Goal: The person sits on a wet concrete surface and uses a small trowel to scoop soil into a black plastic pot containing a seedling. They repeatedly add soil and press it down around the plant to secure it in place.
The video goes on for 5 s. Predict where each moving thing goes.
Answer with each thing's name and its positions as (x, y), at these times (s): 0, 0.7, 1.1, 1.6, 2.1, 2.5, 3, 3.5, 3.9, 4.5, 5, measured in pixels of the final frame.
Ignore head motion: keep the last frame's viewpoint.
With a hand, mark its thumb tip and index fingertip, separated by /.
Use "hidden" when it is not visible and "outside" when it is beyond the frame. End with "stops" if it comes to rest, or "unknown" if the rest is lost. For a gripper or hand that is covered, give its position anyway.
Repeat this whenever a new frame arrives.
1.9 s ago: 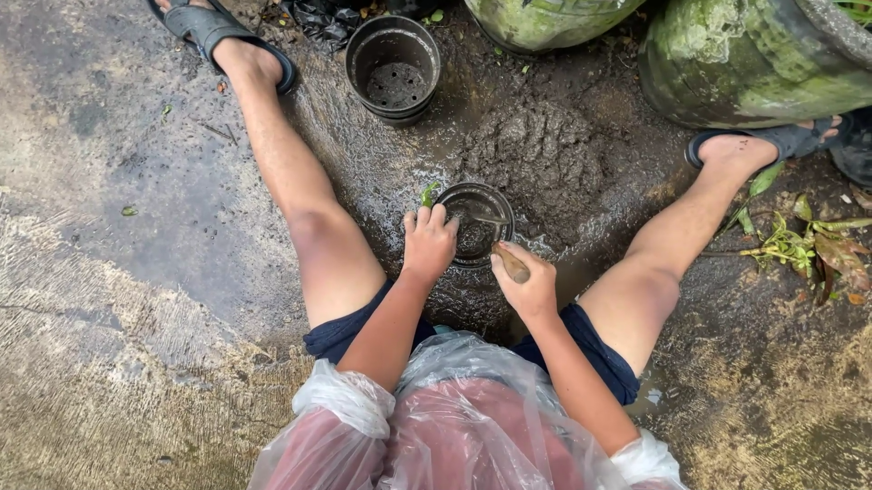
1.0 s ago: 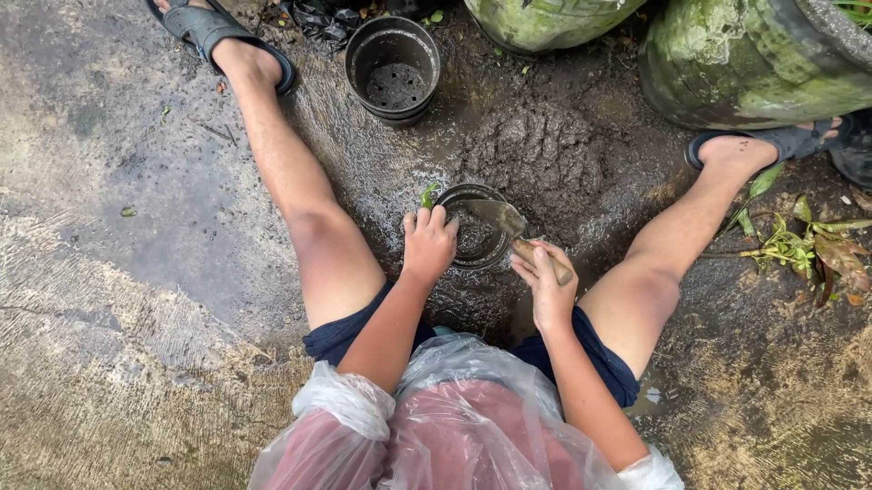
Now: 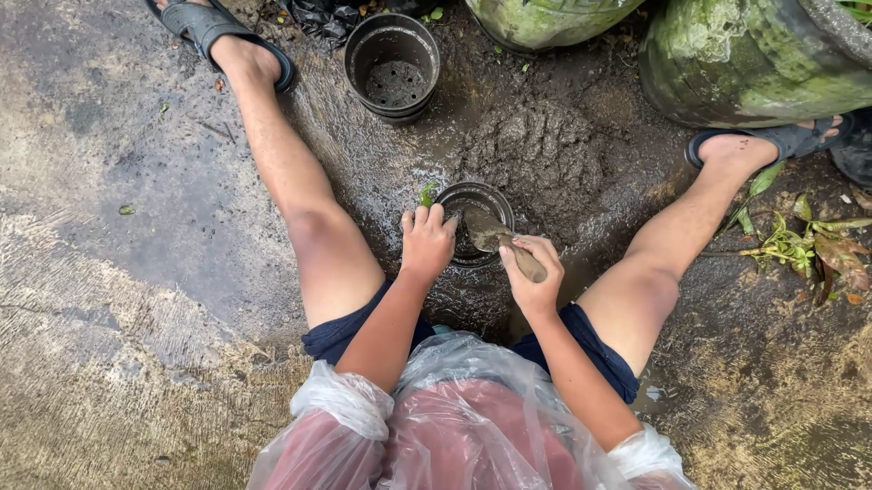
small trowel with wooden handle: (503, 242) (499, 242) (498, 241) (495, 243) (494, 242) (508, 245) (567, 252) (591, 269) (560, 288) (548, 266) (572, 213)
black plastic pot with soil: (471, 223) (470, 222) (471, 220) (472, 219) (471, 216) (470, 218) (474, 232) (473, 259) (476, 256) (472, 228) (454, 209)
left hand: (447, 228)/(447, 228) (448, 226)/(448, 226) (448, 224)/(447, 226) (448, 225)/(450, 222) (446, 217)/(449, 213) (445, 217)/(452, 205) (449, 226)/(442, 226) (456, 260)/(458, 254) (465, 269)/(466, 263) (515, 238)/(517, 227) (516, 229)/(516, 201)
right hand: (503, 247)/(515, 249) (497, 247)/(511, 249) (495, 248)/(508, 250) (492, 247)/(503, 250) (490, 253)/(502, 252) (506, 264)/(520, 261) (569, 279)/(597, 278) (612, 242)/(629, 235) (595, 302)/(606, 291) (559, 287)/(563, 289) (576, 243)/(583, 237)

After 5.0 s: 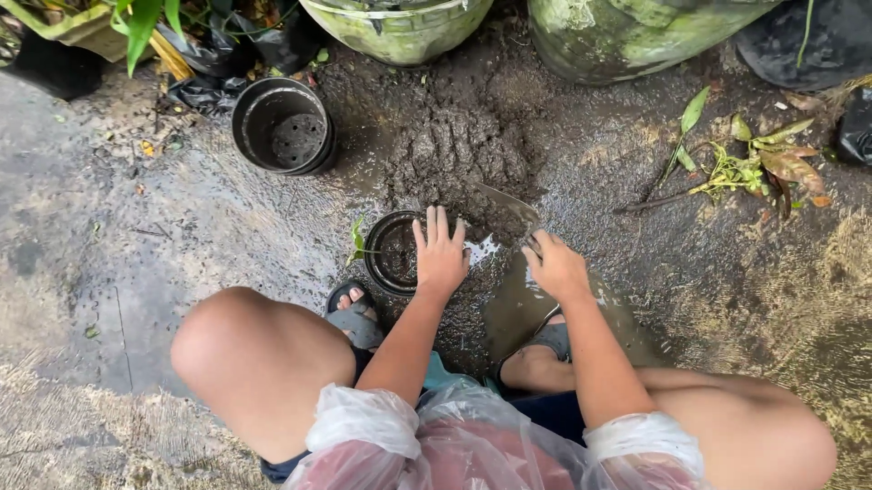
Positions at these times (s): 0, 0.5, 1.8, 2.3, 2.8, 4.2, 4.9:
small trowel with wooden handle: (518, 220) (496, 220) (496, 249) (496, 256) (493, 266) (457, 267) (492, 238)
left hand: (467, 252)/(459, 223) (452, 248)/(450, 222) (459, 318)/(456, 292) (448, 310)/(450, 298) (464, 314)/(461, 307) (415, 296)/(406, 295) (434, 292)/(426, 286)
right hand: (529, 251)/(536, 240) (497, 255)/(507, 252) (498, 276)/(507, 280) (496, 286)/(503, 288) (485, 287)/(494, 287) (471, 302)/(476, 297) (493, 273)/(503, 273)

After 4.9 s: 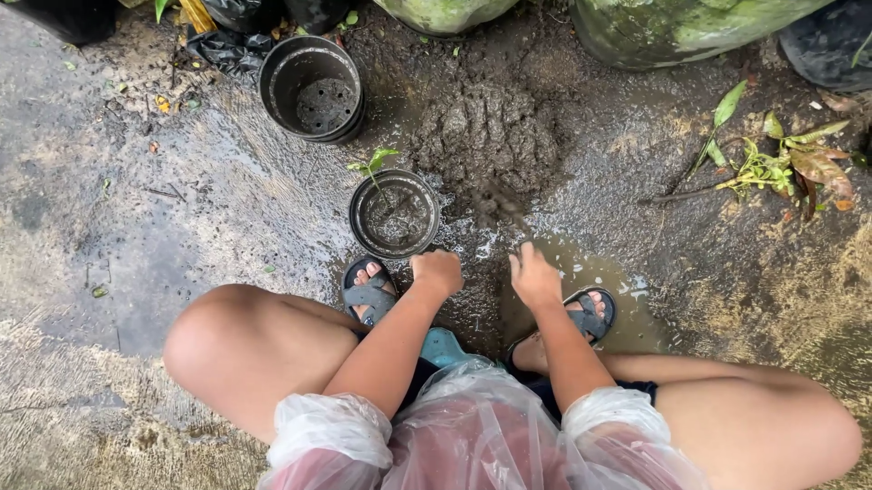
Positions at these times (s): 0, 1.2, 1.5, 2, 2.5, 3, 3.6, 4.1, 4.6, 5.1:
small trowel with wooden handle: (514, 222) (499, 238) (511, 226) (527, 216) (517, 232) (506, 240) (515, 254) (521, 243) (477, 235) (462, 214)
black plastic pot with soil: (394, 214) (394, 214) (394, 214) (394, 214) (394, 214) (394, 214) (389, 226) (425, 238) (432, 229) (432, 229)
small green seedling: (372, 165) (372, 165) (372, 165) (372, 165) (372, 165) (372, 165) (372, 165) (372, 165) (380, 199) (392, 176)
left hand: (453, 274)/(445, 269) (460, 278)/(454, 263) (460, 278)/(454, 263) (460, 279)/(454, 263) (459, 276)/(457, 262) (474, 274)/(468, 259) (351, 231)/(346, 222) (402, 249)/(382, 234) (395, 236)/(395, 213) (403, 222)/(417, 209)
right hand: (514, 257)/(523, 258) (511, 259)/(514, 263) (511, 254)/(518, 253) (526, 254)/(538, 255) (519, 267)/(532, 260) (506, 256)/(512, 257) (527, 270)/(527, 279) (553, 271)/(551, 278) (501, 257)/(509, 254) (479, 252)/(491, 240)

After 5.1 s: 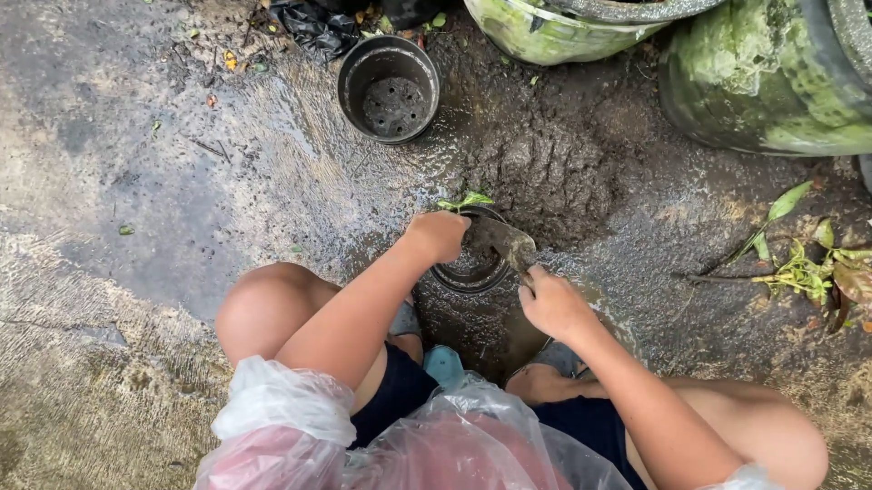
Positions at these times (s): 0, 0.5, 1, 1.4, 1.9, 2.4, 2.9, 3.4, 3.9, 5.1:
small trowel with wooden handle: (511, 246) (508, 257) (504, 252) (509, 247) (505, 258) (507, 265) (497, 252) (490, 245) (496, 257) (490, 262)
right hand: (522, 290)/(531, 277) (524, 303)/(527, 288) (528, 298)/(517, 281) (535, 302)/(521, 279) (532, 301)/(516, 288) (549, 303)/(531, 290) (544, 292)/(525, 277) (537, 288)/(514, 270) (548, 301)/(522, 284) (543, 309)/(518, 291)

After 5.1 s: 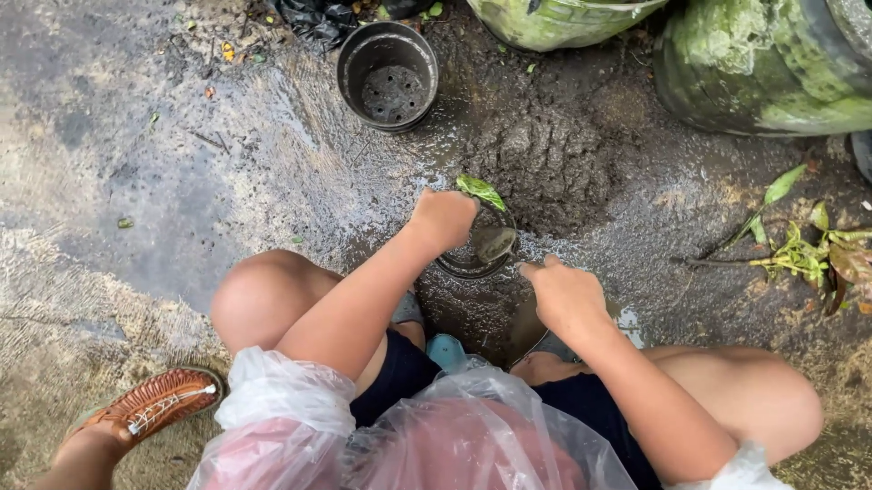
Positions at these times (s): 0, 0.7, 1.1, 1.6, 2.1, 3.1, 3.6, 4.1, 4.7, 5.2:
small trowel with wooden handle: (497, 246) (503, 235) (508, 246) (507, 251) (506, 249) (500, 236) (499, 229) (498, 250) stops
left hand: (457, 221)/(461, 217) (457, 215)/(468, 208) (458, 214)/(460, 215) (462, 212)/(460, 215) (461, 214)/(459, 216) (456, 214)/(460, 217) (454, 216)/(461, 213) (455, 216)/(458, 214) (454, 223)/(457, 219) (425, 237)/(419, 224)
right hand: (552, 293)/(525, 275) (555, 279)/(529, 260) (558, 286)/(536, 275) (556, 285)/(532, 280) (555, 292)/(532, 280) (551, 275)/(529, 262) (548, 268)/(526, 253) (548, 289)/(526, 279) (547, 300)/(517, 285) (556, 303)/(522, 283)

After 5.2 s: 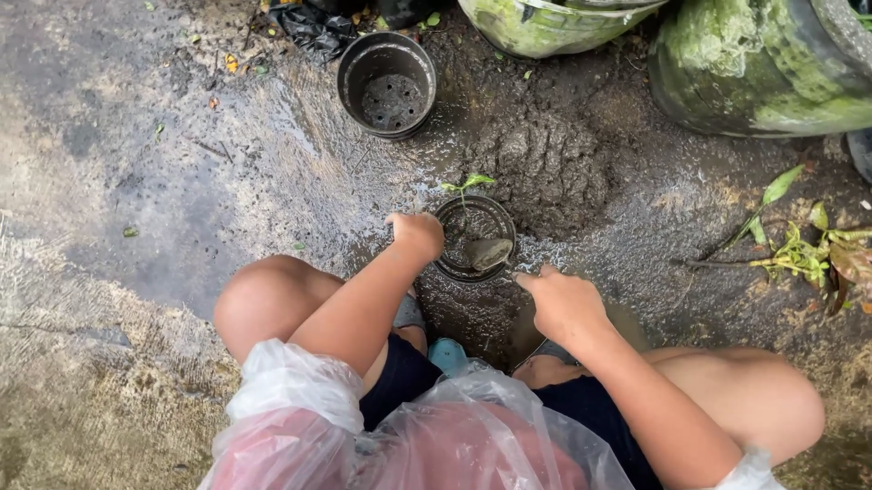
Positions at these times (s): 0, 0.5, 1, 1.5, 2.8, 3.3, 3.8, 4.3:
small trowel with wooden handle: (492, 256) (499, 263) (502, 266) (494, 271) (471, 269) (466, 264) (464, 265) (478, 271)
left hand: (426, 242)/(420, 229) (427, 232)/(431, 208) (429, 233)/(434, 209) (426, 232)/(434, 208) (428, 234)/(436, 213) (432, 233)/(433, 218) (429, 234)/(433, 216) (429, 237)/(436, 211)
right hand: (554, 302)/(521, 283) (554, 306)/(522, 290) (552, 305)/(526, 293) (540, 312)/(516, 297) (477, 306)/(477, 288) (466, 303)/(472, 283) (465, 306)/(471, 285) (503, 309)/(496, 294)

